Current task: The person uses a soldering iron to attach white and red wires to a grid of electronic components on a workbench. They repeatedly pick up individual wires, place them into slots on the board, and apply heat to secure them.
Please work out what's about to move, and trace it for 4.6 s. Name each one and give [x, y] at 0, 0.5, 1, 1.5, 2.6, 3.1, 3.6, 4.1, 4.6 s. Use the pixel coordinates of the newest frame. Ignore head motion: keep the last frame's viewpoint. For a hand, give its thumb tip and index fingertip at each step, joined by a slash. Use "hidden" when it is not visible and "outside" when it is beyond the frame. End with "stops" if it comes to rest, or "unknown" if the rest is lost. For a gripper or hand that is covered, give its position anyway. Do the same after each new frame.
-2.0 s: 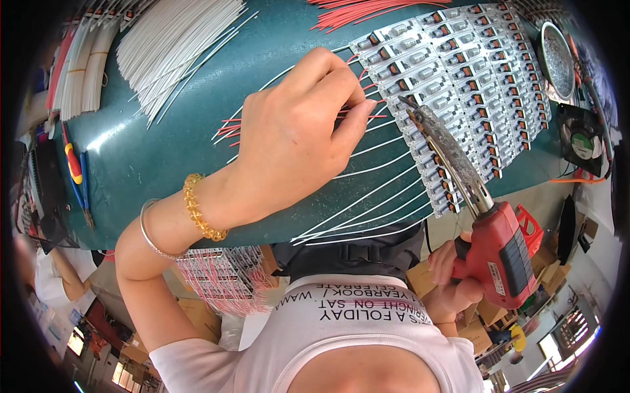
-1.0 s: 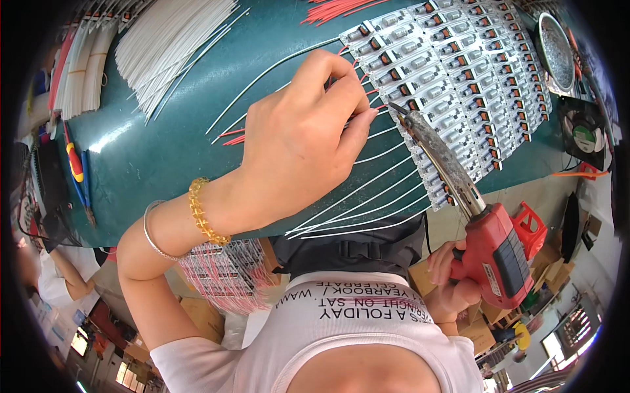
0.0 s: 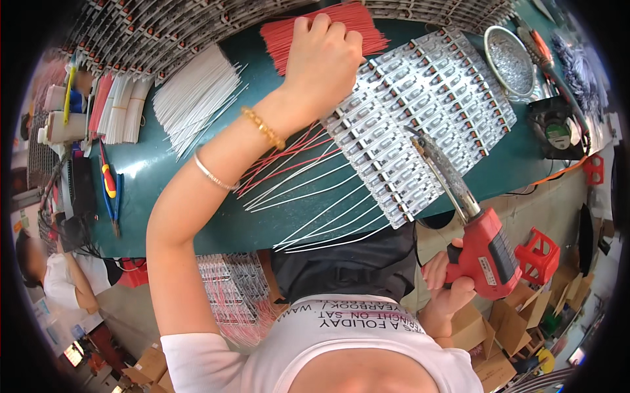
red soldering gun: [478, 228] [483, 236] [469, 248] [456, 246] [465, 257] [466, 253] [460, 257] [462, 257] [473, 269]
small bunch of red wires: hidden [325, 89] [303, 178] [308, 179] [320, 186] [325, 191] [334, 192] [334, 191] [343, 201]
left hand: [358, 57]/[350, 48] [320, 90]/[312, 91] [315, 176]/[307, 176] [319, 176]/[310, 178] [327, 183]/[321, 185] [333, 188]/[328, 189] [340, 188]/[335, 190] [341, 187]/[337, 187] [350, 198]/[351, 193]
right hand: [468, 288]/[453, 230] [469, 292]/[457, 236] [451, 312]/[442, 242] [456, 316]/[440, 250] [451, 319]/[440, 265] [457, 314]/[442, 250] [456, 322]/[442, 269] [455, 323]/[440, 256] [456, 326]/[453, 267]

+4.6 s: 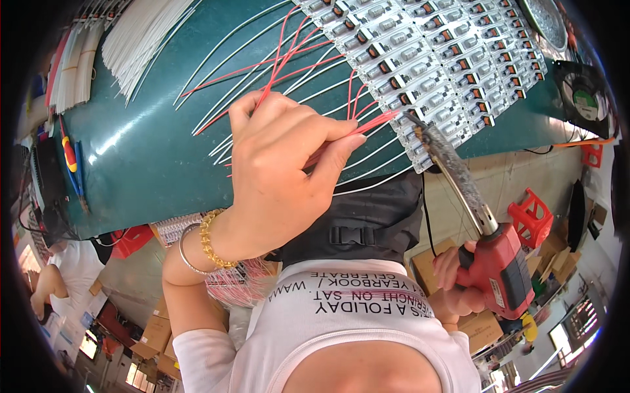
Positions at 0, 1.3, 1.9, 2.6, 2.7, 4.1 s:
small bunch of red wires: [335, 141] [348, 147] [353, 148] [364, 164] stops
left hand: [345, 138]/[346, 129] [361, 144]/[355, 145] [366, 142]/[359, 144] [378, 155]/[372, 163] stops
right hand: [469, 310]/[470, 235] [477, 317]/[467, 241] [473, 317]/[464, 248] [474, 323]/[469, 248] [474, 323]/[470, 248] [467, 321]/[462, 252]

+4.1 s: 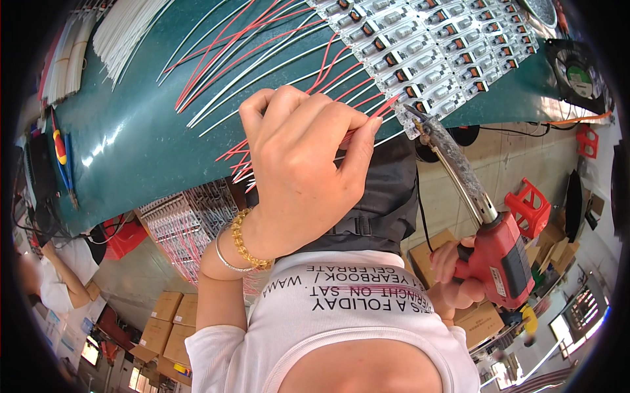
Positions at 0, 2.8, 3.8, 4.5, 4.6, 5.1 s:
red soldering gun: [494, 234] [529, 218] [511, 51] [521, 59] [525, 60] [513, 64]
small bunch of red wires: [351, 134] [323, 145] outside outside outside outside
left hand: [365, 123]/[357, 130] [327, 151]/[329, 140] outside outside outside outside
right hand: [474, 313]/[466, 238] [509, 295]/[501, 201] [544, 106]/[488, 83] [560, 112]/[494, 84] [565, 125]/[492, 85] [545, 119]/[490, 105]

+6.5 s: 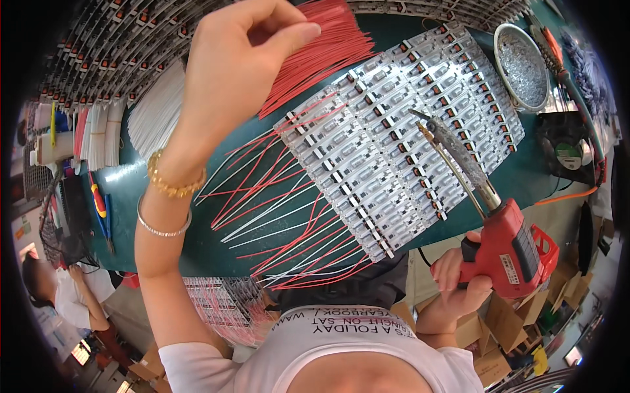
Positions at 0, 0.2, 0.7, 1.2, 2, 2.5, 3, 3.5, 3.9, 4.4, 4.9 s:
red soldering gun: [499, 221] [496, 221] [480, 207] [484, 211] [490, 228] [483, 222] [493, 232] [479, 232] [482, 238] [491, 243] [475, 245]
small bunch of red wires: [300, 25] [312, 97] [324, 121] [326, 120] [342, 133] [344, 136] [339, 143] [344, 147] [345, 147] [329, 146] [342, 155]
left hand: [307, 35]/[300, 34] [325, 105]/[316, 102] [333, 122]/[327, 118] [334, 121]/[328, 117] [353, 132]/[340, 139] [354, 131]/[339, 138] [356, 138]/[344, 141] [357, 143]/[347, 144] [359, 144]/[349, 145] [355, 148]/[342, 152] [363, 157]/[350, 155]
right hand: [489, 287]/[471, 223] [486, 285]/[466, 223] [478, 291]/[453, 224] [467, 288]/[454, 223] [474, 313]/[461, 234] [465, 300]/[452, 239] [481, 309]/[461, 234] [470, 302]/[452, 246] [475, 312]/[453, 245] [479, 312]/[456, 242] [465, 310]/[445, 258]

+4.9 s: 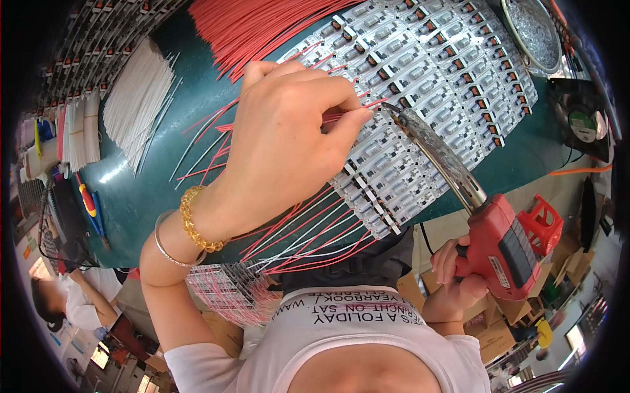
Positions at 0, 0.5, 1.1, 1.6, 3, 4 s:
red soldering gun: [489, 218] [496, 222] [507, 218] [489, 212] [506, 168] [495, 223]
small bunch of red wires: [332, 116] [338, 115] [312, 106] [330, 116] [383, 218] [346, 131]
left hand: [357, 117]/[341, 116] [358, 116]/[343, 115] [344, 108]/[342, 102] [356, 117]/[349, 113] [409, 228]/[408, 224] [354, 128]/[347, 130]
right hand: [480, 294]/[455, 232] [480, 294]/[465, 220] [495, 291]/[475, 212] [482, 289]/[461, 224] [435, 218]/[475, 169] [482, 282]/[468, 239]

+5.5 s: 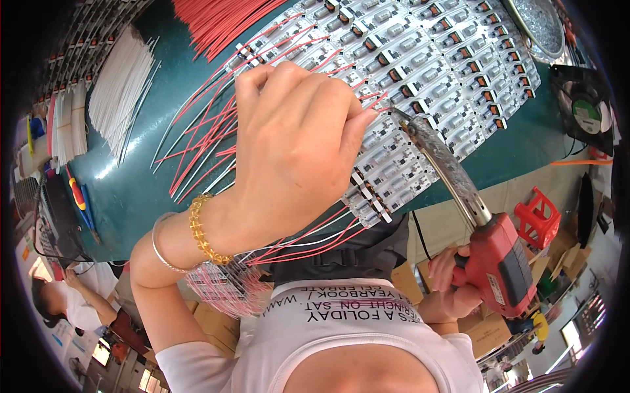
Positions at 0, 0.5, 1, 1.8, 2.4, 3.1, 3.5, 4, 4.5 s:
red soldering gun: [490, 236] [490, 236] [491, 237] [495, 237] [483, 242] [504, 251] [491, 257] [493, 262] [495, 264]
small bunch of red wires: [349, 118] [350, 119] [350, 117] [350, 113] [366, 137] [373, 134] [376, 160] [384, 159] [385, 173]
right hand: [473, 310]/[462, 239] [463, 306]/[458, 231] [467, 314]/[461, 229] [472, 302]/[465, 226] [462, 302]/[460, 246] [479, 321]/[478, 252] [472, 327]/[468, 262] stops

